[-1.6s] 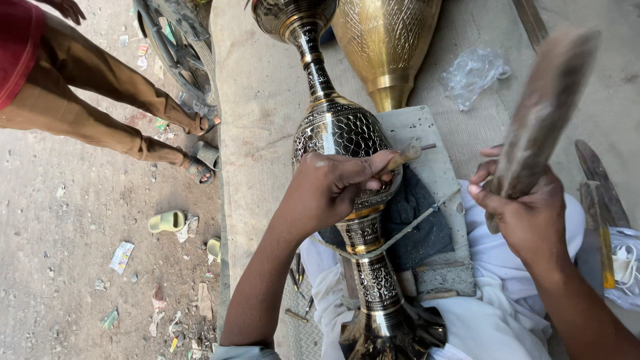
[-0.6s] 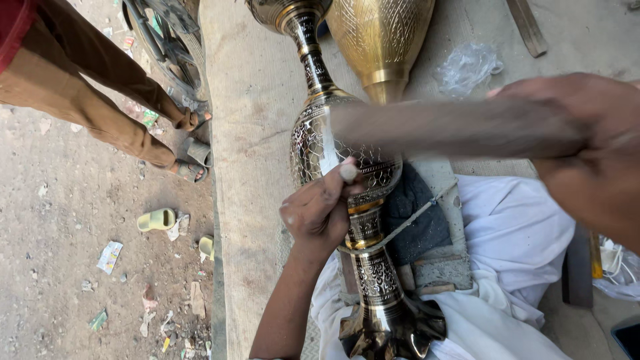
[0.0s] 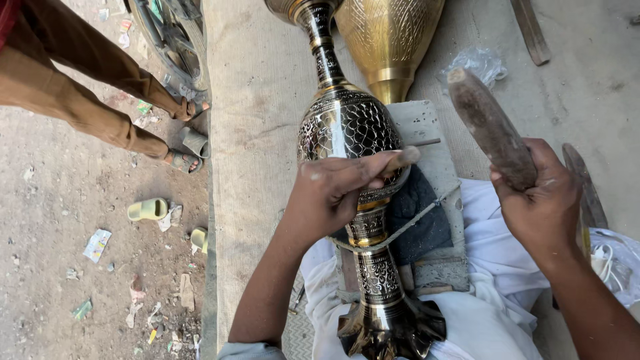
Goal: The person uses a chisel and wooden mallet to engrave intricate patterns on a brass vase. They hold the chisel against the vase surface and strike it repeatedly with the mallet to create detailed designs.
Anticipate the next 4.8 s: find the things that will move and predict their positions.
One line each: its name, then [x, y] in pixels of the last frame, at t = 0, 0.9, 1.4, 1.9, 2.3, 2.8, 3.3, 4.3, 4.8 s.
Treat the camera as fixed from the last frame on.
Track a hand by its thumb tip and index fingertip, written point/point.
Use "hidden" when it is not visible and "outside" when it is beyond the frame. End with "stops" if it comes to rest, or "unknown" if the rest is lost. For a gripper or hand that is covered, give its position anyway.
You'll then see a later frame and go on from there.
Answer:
wooden stick mallet: [498, 138] [537, 110] [496, 145] [470, 167] [455, 179] [494, 128] [538, 81] [484, 96] [511, 181]
small engraving chisel: [398, 161] [368, 171] [420, 149] [369, 140] [360, 140] [389, 157] [390, 153] [356, 157] [382, 183]
left hand: [354, 181]/[392, 153] [351, 176]/[366, 163] [381, 178]/[404, 151] [372, 165]/[376, 145] [368, 170]/[358, 125] [359, 175]/[390, 144] [358, 172]/[387, 145] [354, 169]/[357, 146] [352, 185]/[373, 180]
right hand: [497, 169]/[512, 148] [528, 129]/[521, 99] [487, 152]/[486, 126] [495, 184]/[514, 170] [456, 207]/[473, 182] [481, 173]/[501, 140] [501, 143]/[503, 117] [510, 121]/[502, 72] [507, 182]/[512, 162]

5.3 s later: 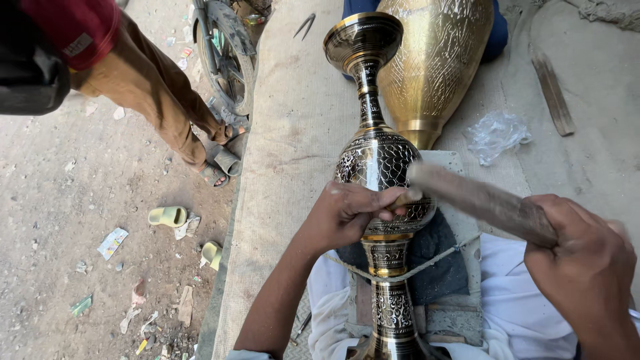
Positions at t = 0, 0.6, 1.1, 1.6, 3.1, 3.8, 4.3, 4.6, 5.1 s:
wooden stick mallet: [495, 208] [472, 199] [499, 196] [501, 199] [494, 183] [532, 186] [480, 192] [537, 162] [521, 145]
small engraving chisel: [404, 199] [393, 198] [384, 196] [400, 199] [378, 200] [409, 205] [370, 200] [333, 168] [408, 171]
left hand: [381, 204]/[408, 188] [365, 211]/[370, 205] [374, 208]/[388, 186] [376, 212]/[397, 195] [374, 208]/[380, 192] [371, 223]/[411, 201] [364, 210]/[376, 193] [357, 194]/[343, 165] [391, 197]/[412, 164]
right hand: [526, 229]/[524, 203] [531, 209]/[519, 179] [535, 219]/[516, 187] [554, 232]/[538, 191] [540, 197]/[515, 157] [514, 226]/[528, 206] [520, 212]/[509, 190] [509, 206]/[521, 175] [484, 197]/[490, 160]

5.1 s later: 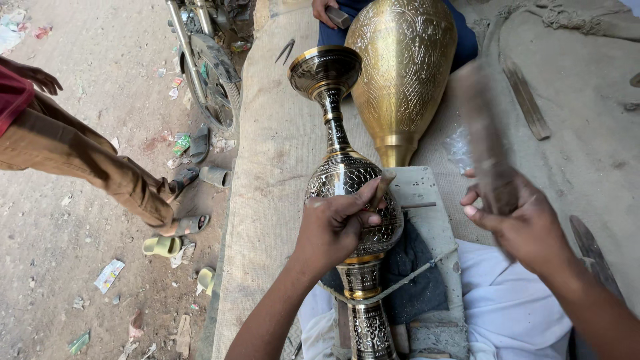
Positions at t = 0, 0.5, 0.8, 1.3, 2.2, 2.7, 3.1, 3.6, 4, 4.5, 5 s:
wooden stick mallet: [490, 155] [462, 171] [437, 150] [493, 130] [429, 153] [454, 130] [497, 121] [456, 164] [424, 73] [505, 73] [464, 151]
small engraving chisel: [381, 189] [350, 208] [339, 202] [378, 187] [351, 212] [353, 198] [375, 187] [347, 217] [336, 208] [373, 188] [362, 208]
left hand: [368, 215]/[383, 182] [348, 226]/[352, 202] [347, 220]/[339, 195] [365, 211]/[380, 185] [348, 229]/[348, 203] [354, 220]/[351, 189] [360, 214]/[374, 183] [349, 228]/[341, 202] [353, 220]/[331, 194] [361, 217]/[371, 181] [356, 228]/[356, 197]
right hand: [460, 208]/[463, 172] [491, 177]/[469, 161] [504, 155]/[476, 143] [505, 182]/[489, 153] [514, 162]/[473, 146] [499, 163]/[484, 144] [523, 179]/[499, 143] [538, 161]/[487, 141] [479, 133]/[447, 109] [525, 157]/[506, 136] [520, 153]/[490, 128]

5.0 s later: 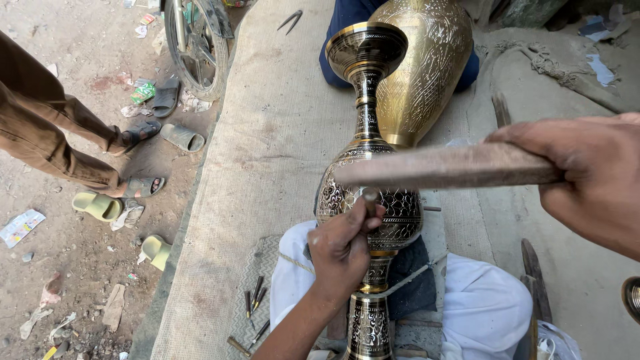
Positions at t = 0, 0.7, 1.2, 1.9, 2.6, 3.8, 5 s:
wooden stick mallet: [475, 165] [450, 271] [370, 350] [441, 245] [454, 197] [471, 184] [438, 225]
small engraving chisel: [370, 201] [300, 248] [299, 288] [328, 207] [394, 197] [392, 196] [379, 215]
left hand: [356, 221]/[370, 189] [315, 268]/[303, 242] [313, 311]/[305, 284] [343, 235]/[334, 199] [371, 216]/[405, 185] [355, 217]/[397, 192] [343, 234]/[383, 211]
right hand: [527, 177]/[505, 148] [454, 317]/[455, 290] outside/[381, 347] [432, 282]/[446, 256] [471, 224]/[470, 189] [455, 226]/[464, 202] [477, 246]/[467, 234]

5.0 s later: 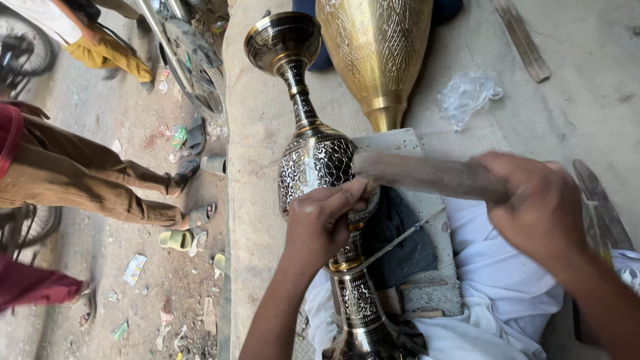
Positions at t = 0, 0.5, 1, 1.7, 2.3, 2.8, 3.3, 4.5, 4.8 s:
wooden stick mallet: [445, 177] [450, 193] [483, 167] [441, 142] [470, 203] [502, 160] [509, 157] [521, 152] [466, 183]
small engraving chisel: [364, 188] [382, 177] [384, 172] [339, 192] [385, 195] [392, 181] [386, 188] [387, 184] [385, 190]
left hand: [336, 216]/[364, 183] [348, 198]/[384, 174] [349, 194]/[372, 187] [327, 207]/[335, 181] [342, 220]/[372, 201] [347, 202]/[382, 189] [340, 213]/[373, 188] [345, 205]/[376, 187] [342, 209]/[377, 190]
right hand: [493, 188]/[479, 178] [459, 227]/[465, 214] [459, 197]/[467, 172] [478, 159]/[464, 120] [494, 210]/[494, 194] [458, 210]/[467, 183] [473, 195]/[482, 168] [476, 205]/[484, 177] [497, 202]/[490, 172]

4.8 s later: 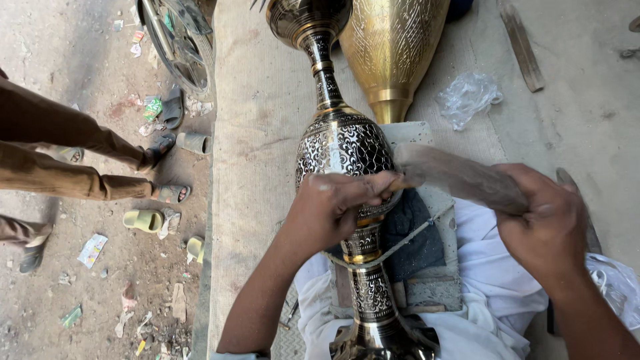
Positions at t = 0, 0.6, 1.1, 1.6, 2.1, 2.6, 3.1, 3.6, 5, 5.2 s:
wooden stick mallet: [472, 182] [552, 116] [483, 183] [561, 111] [490, 172] [531, 156] [572, 121] [432, 172] [435, 173] [469, 143]
small engraving chisel: [399, 183] [376, 186] [407, 181] [381, 178] [377, 189] [407, 183] [390, 186] [322, 199] [343, 189] [360, 175]
left hand: [351, 200]/[392, 182] [351, 196]/[371, 181] [353, 197]/[403, 175] [356, 190]/[377, 173] [353, 200]/[372, 182] [361, 197]/[396, 178] [352, 199]/[383, 177] [335, 196]/[327, 189] [339, 194]/[348, 173] [346, 191]/[360, 165]
right hand: [500, 203]/[498, 173] [515, 172]/[521, 135] [484, 206]/[498, 175] [506, 171]/[511, 128] [553, 190]/[521, 148] [499, 198]/[515, 163] [505, 163]/[511, 129] [510, 192]/[486, 148] [484, 192]/[478, 160] [497, 175]/[496, 133]

